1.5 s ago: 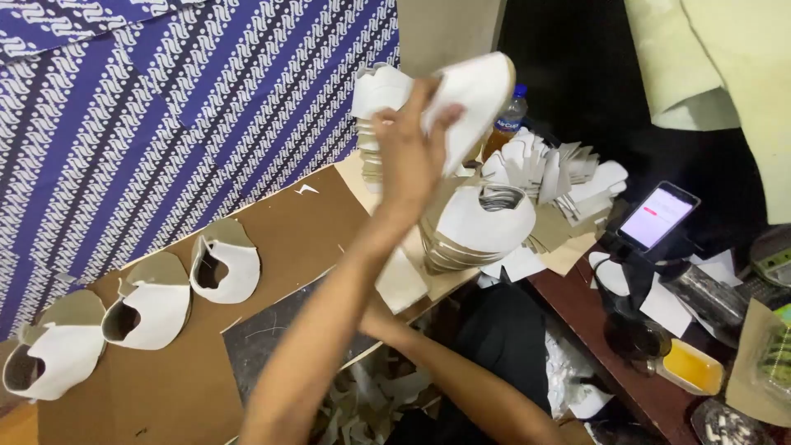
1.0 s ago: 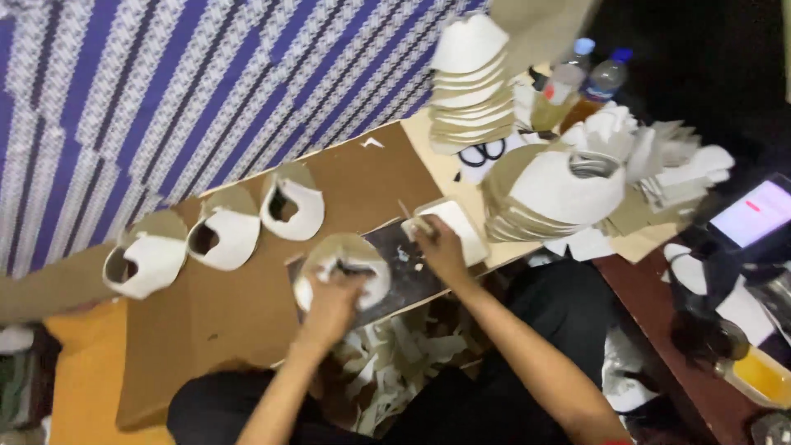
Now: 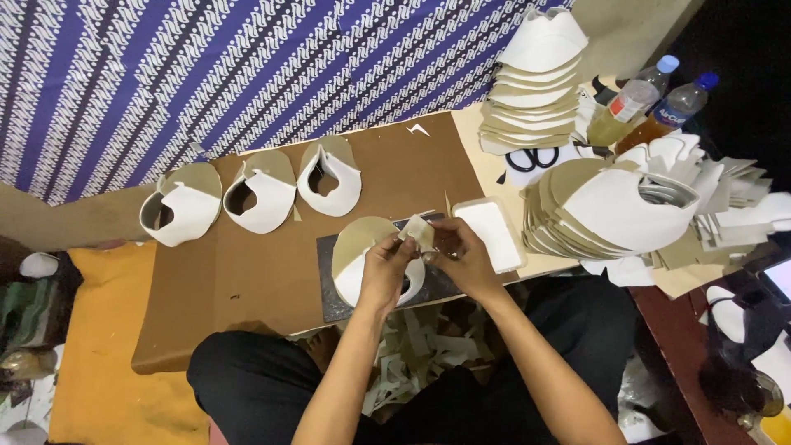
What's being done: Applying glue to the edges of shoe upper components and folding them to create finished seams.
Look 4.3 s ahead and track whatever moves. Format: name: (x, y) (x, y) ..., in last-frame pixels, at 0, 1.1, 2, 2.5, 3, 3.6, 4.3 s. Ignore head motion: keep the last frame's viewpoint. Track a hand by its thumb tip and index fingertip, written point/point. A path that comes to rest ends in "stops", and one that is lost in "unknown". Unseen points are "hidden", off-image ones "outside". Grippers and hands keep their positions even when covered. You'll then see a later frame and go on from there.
white and tan shoe upper: (363, 257) (363, 257) (363, 257) (363, 257) (363, 257) (381, 260) (384, 261)
small beige glue sponge: (418, 234) (426, 237) (417, 239) (423, 234) (417, 231) (474, 217) (478, 228)
left hand: (414, 239)/(415, 237) (422, 241)/(419, 237) (421, 246)/(416, 239) (417, 241)/(416, 238) (413, 242)/(414, 238) (371, 258)/(361, 248) (366, 260)/(358, 276)
right hand: (419, 258)/(428, 224) (439, 240)/(443, 233) (433, 246)/(423, 237) (429, 245)/(438, 233) (427, 255)/(421, 239) (475, 224)/(479, 204) (483, 234)/(480, 227)

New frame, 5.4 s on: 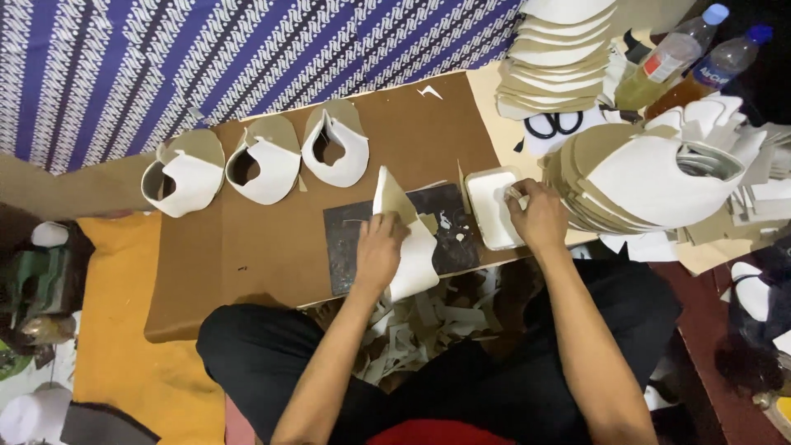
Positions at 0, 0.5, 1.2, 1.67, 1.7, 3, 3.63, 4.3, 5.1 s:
white and tan shoe upper: (405, 235) (403, 227) (402, 218) (396, 216) (395, 216) (389, 218) (390, 217) (391, 220) (383, 218)
small beige glue sponge: (512, 194) (512, 194) (515, 195) (519, 200) (519, 199) (411, 220) (405, 205) (401, 210) hidden
left hand: (405, 234)/(408, 231) (420, 250)/(413, 224) (405, 232)/(379, 215) (410, 235)/(410, 216) (414, 236)/(409, 215) (421, 263)/(394, 230) (422, 264)/(394, 232) (423, 268)/(394, 231) (410, 273)/(387, 247)
right hand: (514, 202)/(516, 194) (512, 202)/(517, 193) (511, 202)/(519, 192) (515, 205)/(523, 198) (515, 206)/(523, 199) (412, 219)/(410, 221) (413, 202)/(403, 202) (405, 210)/(399, 209) (386, 214)/(390, 216)

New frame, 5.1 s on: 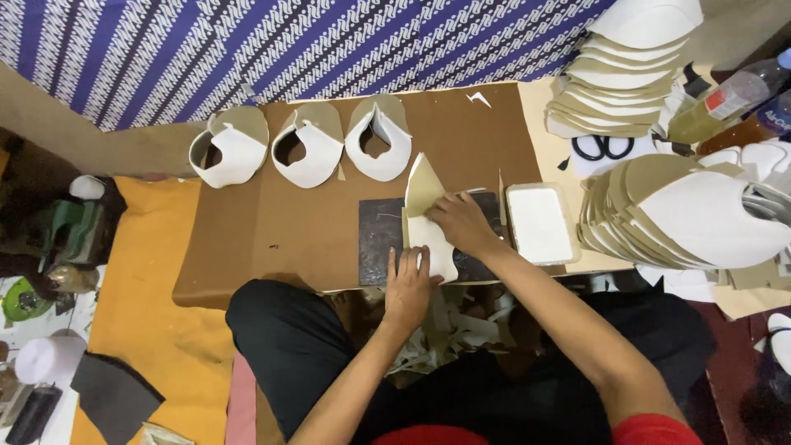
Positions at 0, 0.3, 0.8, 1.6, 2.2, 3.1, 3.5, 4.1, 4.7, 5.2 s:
white and tan shoe upper: (426, 220) (429, 214) (429, 204) (433, 204) (425, 206) (433, 216) stops
small beige glue sponge: hidden hidden (421, 221) (406, 221) hidden hidden hidden hidden (461, 240) hidden
left hand: (444, 279)/(425, 249) (445, 277)/(424, 253) (444, 280)/(428, 254) (442, 289)/(432, 266) (431, 292)/(426, 265) (423, 291)/(427, 271) (428, 298)/(434, 271) stops
right hand: (429, 216)/(432, 219) (446, 248)/(446, 254) (414, 222)/(417, 219) (404, 225)/(409, 220) (411, 230)/(408, 233) (440, 256)/(438, 264) (459, 283)/(456, 282) (452, 227)/(452, 223) (461, 241)/(459, 234) (443, 260)/(441, 259)

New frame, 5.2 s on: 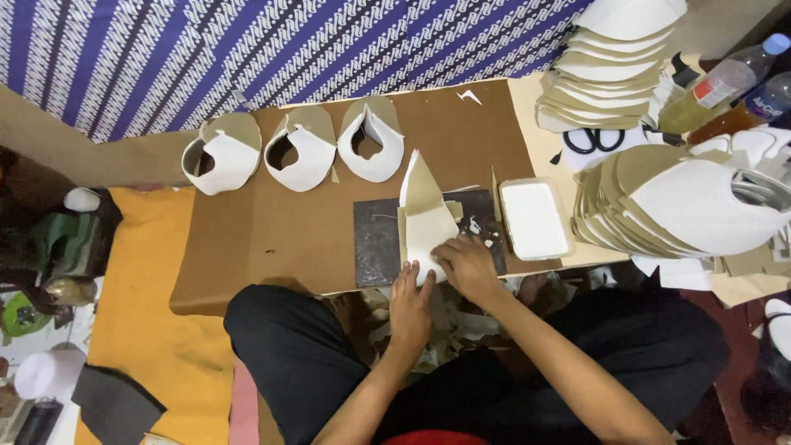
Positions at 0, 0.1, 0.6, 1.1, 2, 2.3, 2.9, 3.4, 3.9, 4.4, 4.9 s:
small beige glue sponge: hidden hidden hidden (457, 289) (467, 278) (451, 258) hidden hidden (463, 268) (468, 270) (452, 266)
left hand: (426, 293)/(433, 272) (426, 293)/(434, 273) (423, 289)/(429, 269) (428, 287)/(429, 271) (433, 288)/(431, 273) (433, 289)/(431, 273) (429, 294)/(431, 270) (426, 289)/(429, 271) (428, 288)/(429, 272) (436, 276)/(431, 270) (436, 269)/(427, 269)
right hand: (438, 259)/(436, 257) (436, 245)/(436, 246) (414, 241)/(415, 247) (465, 292)/(457, 287) (461, 280)/(466, 279) (448, 257)/(448, 254) (417, 240)/(411, 242) (458, 284)/(453, 289) (462, 272)/(461, 266) (469, 274)/(472, 278) (453, 267)/(454, 262)

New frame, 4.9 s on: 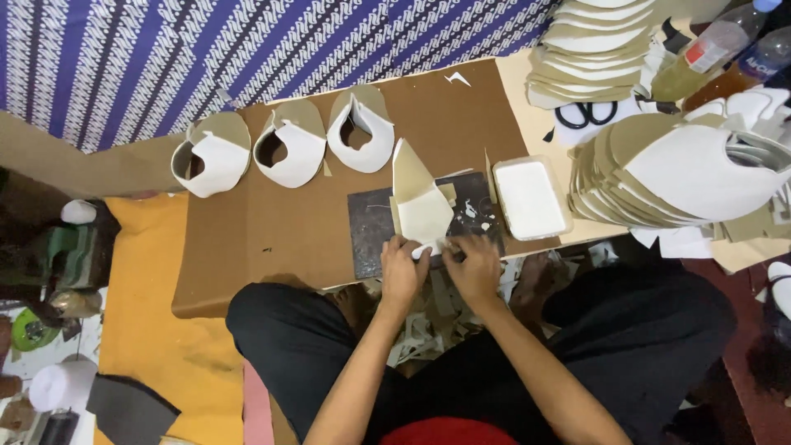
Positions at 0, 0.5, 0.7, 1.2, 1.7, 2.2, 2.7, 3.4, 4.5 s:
small beige glue sponge: (446, 247) (454, 236) (449, 240) (457, 235) (452, 246) (452, 254) (436, 229) hidden (460, 221)
left hand: (431, 252)/(422, 253) (429, 254)/(424, 244) (431, 250)/(427, 246) (432, 257)/(429, 257) (432, 260)/(431, 263) (432, 264)/(431, 267) (425, 265)/(426, 266) (426, 269)/(428, 268) (423, 270)/(426, 256)
right hand: (448, 249)/(449, 244) (452, 237)/(457, 235) (447, 238)/(453, 235) (456, 236)/(461, 233) (452, 247)/(453, 244) (448, 253)/(453, 244) (437, 231)/(432, 227) (414, 207)/(413, 206) (461, 224)/(457, 216)

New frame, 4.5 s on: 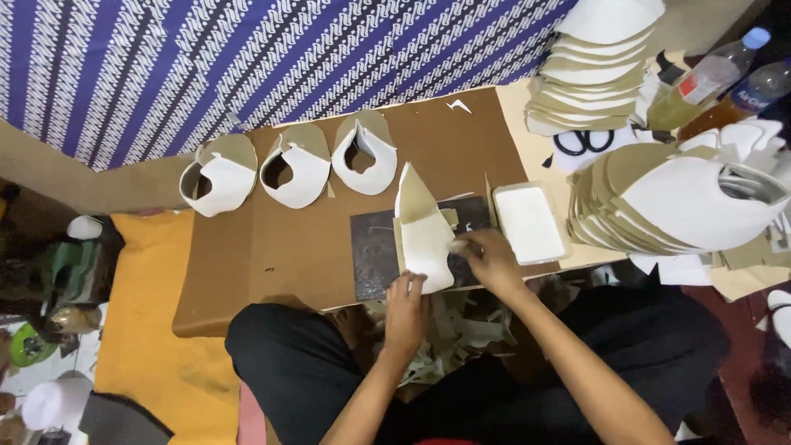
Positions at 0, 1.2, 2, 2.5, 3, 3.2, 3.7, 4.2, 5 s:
white and tan shoe upper: (423, 230) (410, 271) (422, 268) stops
small beige glue sponge: (460, 247) (449, 278) (457, 253) (452, 270) (531, 211) (523, 209) (526, 212) (528, 253) (431, 208)
left hand: (423, 295)/(426, 281) (397, 218)/(372, 206) (422, 234)/(406, 226) (422, 245)/(420, 219) (443, 260)/(428, 232) (440, 262)/(426, 238) (443, 276)/(423, 240) (432, 277)/(415, 237) (432, 281)/(409, 232)
right hand: (461, 250)/(456, 242) (452, 285)/(444, 267) (460, 252)/(453, 244) (456, 269)/(456, 260) (533, 215)/(532, 209) (526, 213)/(526, 207) (526, 218)/(530, 208) (528, 263)/(532, 254) (426, 208)/(426, 203)

